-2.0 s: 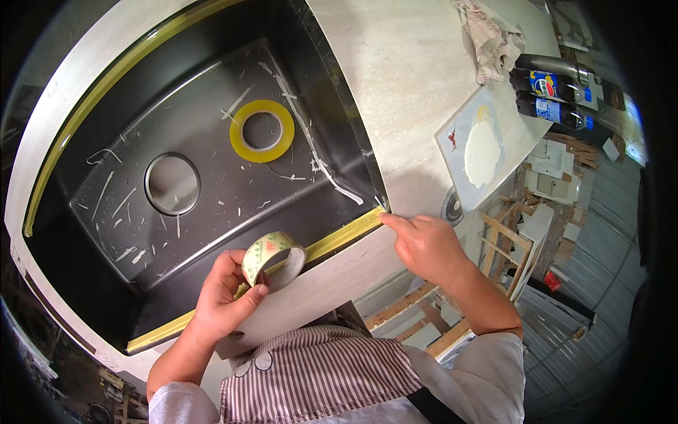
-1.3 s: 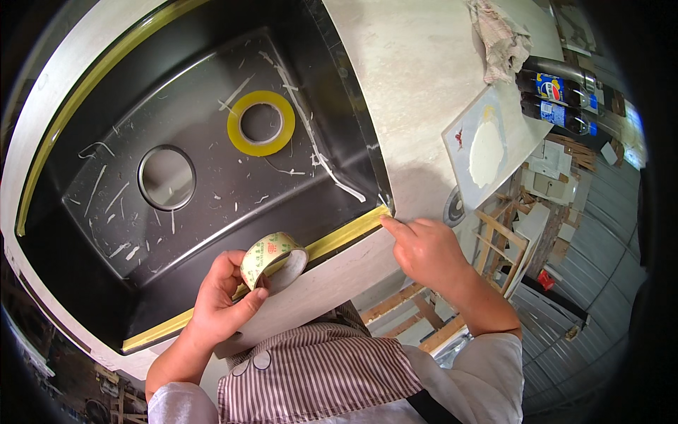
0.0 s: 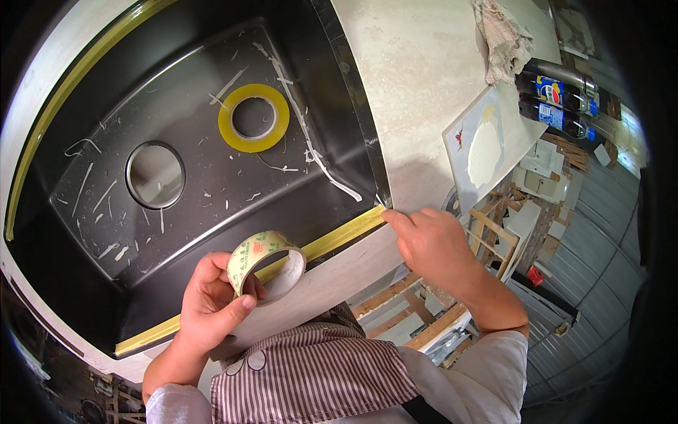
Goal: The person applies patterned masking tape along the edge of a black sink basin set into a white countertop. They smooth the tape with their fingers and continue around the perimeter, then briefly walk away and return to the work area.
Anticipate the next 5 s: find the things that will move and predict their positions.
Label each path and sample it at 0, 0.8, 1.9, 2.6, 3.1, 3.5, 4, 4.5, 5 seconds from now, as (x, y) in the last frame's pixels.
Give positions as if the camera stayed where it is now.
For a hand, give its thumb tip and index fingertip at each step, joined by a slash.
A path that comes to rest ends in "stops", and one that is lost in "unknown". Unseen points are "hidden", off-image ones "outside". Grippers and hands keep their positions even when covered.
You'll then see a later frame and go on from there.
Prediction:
clear tape roll with green and red printed core: (266, 267) (262, 265) (269, 272) (266, 280) (265, 269) (267, 268) (256, 277) (252, 286) (233, 296)
left hand: (253, 297)/(241, 263) (244, 297)/(237, 258) (250, 313)/(245, 274) (251, 317)/(241, 278) (252, 302)/(244, 267) (252, 301)/(246, 264) (241, 311)/(232, 271) (235, 323)/(226, 282) (215, 326)/(208, 291)
right hand: (407, 235)/(391, 216) (406, 230)/(393, 217) (405, 235)/(391, 218) (408, 227)/(391, 208) (410, 237)/(391, 212) (409, 240)/(391, 212) (414, 225)/(387, 199) (411, 225)/(386, 197) (403, 211)/(383, 179)

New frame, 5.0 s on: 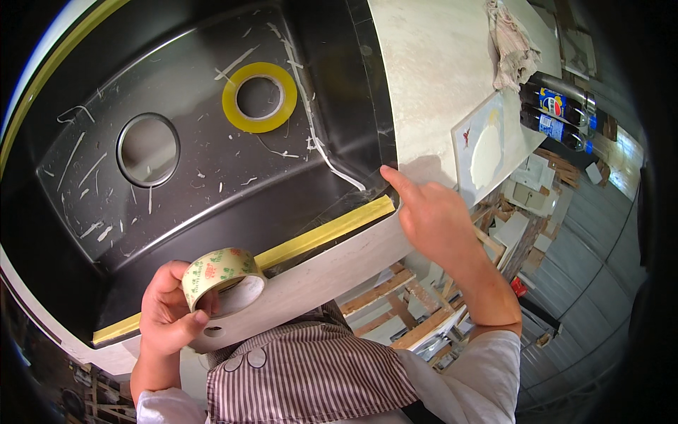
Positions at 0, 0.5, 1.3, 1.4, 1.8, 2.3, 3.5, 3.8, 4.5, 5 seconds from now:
clear tape roll with green and red printed core: (225, 283) (229, 285) (248, 274) (250, 272) (251, 260) (250, 267) (254, 260) (258, 259) stops
left hand: (204, 316)/(197, 277) (209, 323)/(203, 281) (230, 309)/(227, 268) (229, 309)/(227, 268) (230, 294)/(226, 252) (225, 296)/(224, 254) (232, 296)/(229, 252) (234, 294)/(234, 252) (239, 283)/(237, 242) (232, 290)/(234, 245)
right hand: (407, 205)/(390, 170) (413, 203)/(389, 171) (416, 223)/(393, 191) (417, 225)/(394, 192) (417, 229)/(394, 198) (412, 221)/(393, 187) (415, 232)/(395, 200) (417, 238)/(395, 205) (413, 235)/(397, 206) (417, 228)/(397, 201)

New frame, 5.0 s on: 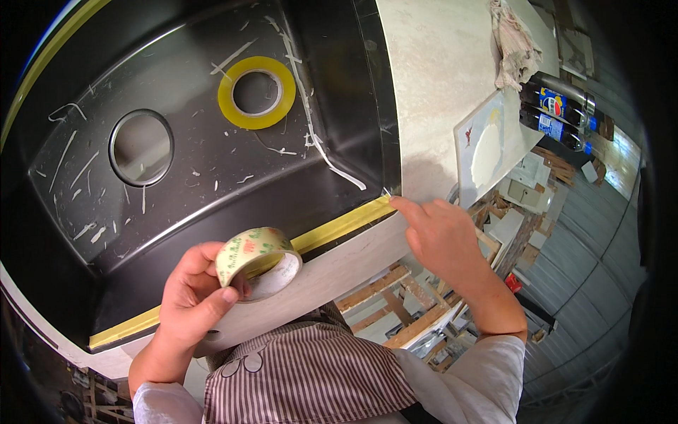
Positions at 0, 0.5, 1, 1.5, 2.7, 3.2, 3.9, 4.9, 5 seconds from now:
left hand: (231, 294)/(231, 247) (239, 293)/(237, 250) (236, 289)/(237, 249) (234, 294)/(236, 249) (239, 292)/(237, 242) (245, 287)/(241, 238) (241, 287)/(240, 240) (242, 278)/(240, 234) (242, 278)/(241, 234)
right hand: (417, 227)/(398, 200) (416, 232)/(398, 206) (413, 235)/(398, 205) (418, 228)/(401, 203) (409, 238)/(393, 210) (402, 242)/(389, 210) (401, 244)/(386, 212) (396, 248)/(380, 221) (395, 249)/(379, 221)

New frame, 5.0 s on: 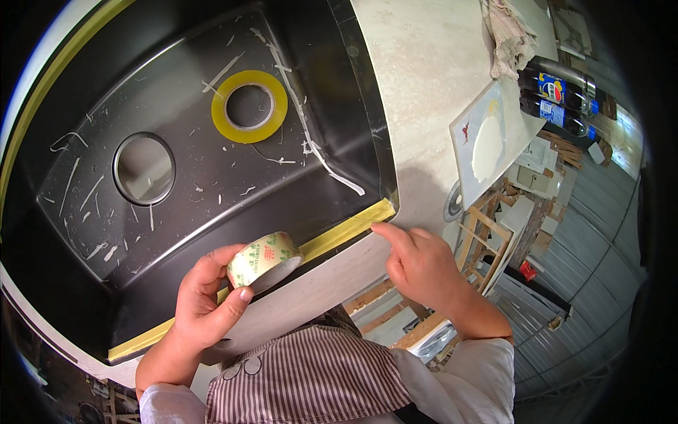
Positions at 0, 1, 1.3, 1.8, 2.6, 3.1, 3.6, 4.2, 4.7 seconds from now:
clear tape roll with green and red printed core: (265, 263) (267, 268) (267, 267) (267, 266) (267, 267) (270, 267) (269, 266) (228, 283) (171, 291)
left hand: (248, 290)/(244, 248) (250, 298)/(248, 253) (248, 299)/(248, 257) (250, 297)/(249, 251) (252, 297)/(252, 250) (253, 298)/(255, 254) (256, 300)/(251, 249) (211, 297)/(204, 261) (156, 288)/(146, 268)
right hand: (398, 251)/(379, 226) (394, 249)/(379, 224) (407, 242)/(396, 215) (405, 250)/(391, 219) (385, 258)/(365, 229) (357, 278)/(337, 249) (376, 271)/(355, 236) (366, 269)/(342, 237) (370, 266)/(342, 236)

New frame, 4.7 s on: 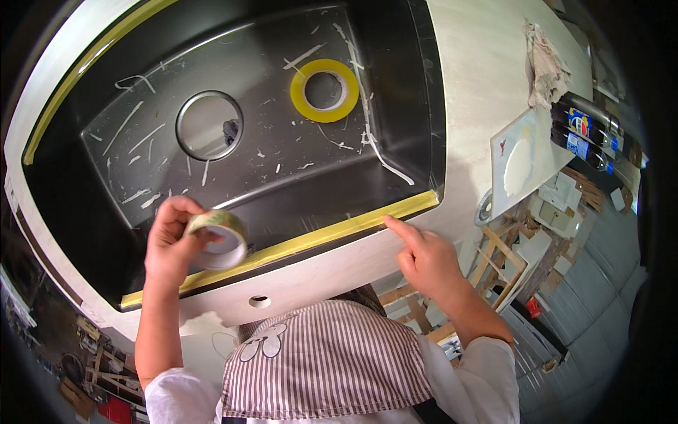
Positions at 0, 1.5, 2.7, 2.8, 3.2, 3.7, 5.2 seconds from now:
clear tape roll with green and red printed core: (217, 241) hidden hidden hidden hidden hidden (189, 267)
left hand: (201, 236)/(197, 213) (220, 287)/(221, 281) (219, 284)/(219, 282) (220, 283)/(219, 282) (219, 282)/(219, 281) (218, 283)/(218, 278) (176, 262)/(168, 246)
right hand: (408, 251)/(390, 218) (275, 263)/(277, 256) (278, 264)/(280, 254) (278, 264)/(280, 253) (276, 267)/(272, 237) (361, 242)/(356, 208) (262, 270)/(267, 258)

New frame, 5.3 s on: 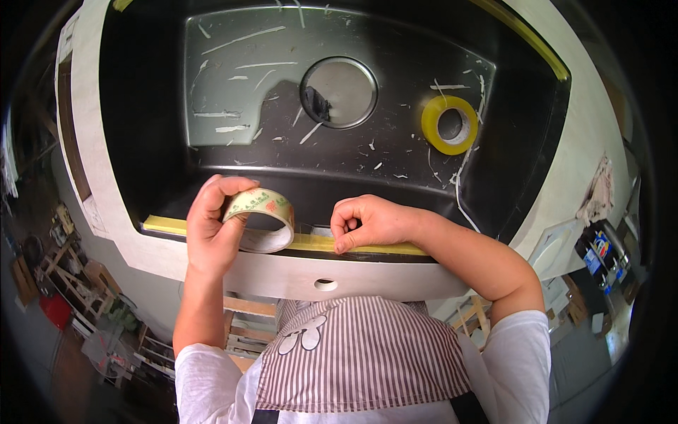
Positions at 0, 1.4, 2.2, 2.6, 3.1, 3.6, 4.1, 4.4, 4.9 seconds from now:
clear tape roll with green and red printed core: (260, 220) (257, 234) (257, 233) (258, 235) (258, 235) (251, 238) (250, 221) (251, 220) (256, 229)
left hand: (248, 210)/(252, 189) (240, 238)/(253, 200) (242, 236)/(255, 199) (242, 239)/(256, 202) (239, 240)/(254, 202) (228, 250)/(234, 212) (222, 230)/(234, 186) (228, 226)/(243, 186) (235, 233)/(251, 197)
right hand: (336, 254)/(343, 244) (335, 258)/(345, 244) (329, 259)/(326, 234) (329, 260)/(328, 236) (326, 260)/(324, 235) (323, 255)/(324, 247) (326, 243)/(328, 239) (321, 248)/(326, 242) (320, 255)/(329, 244)

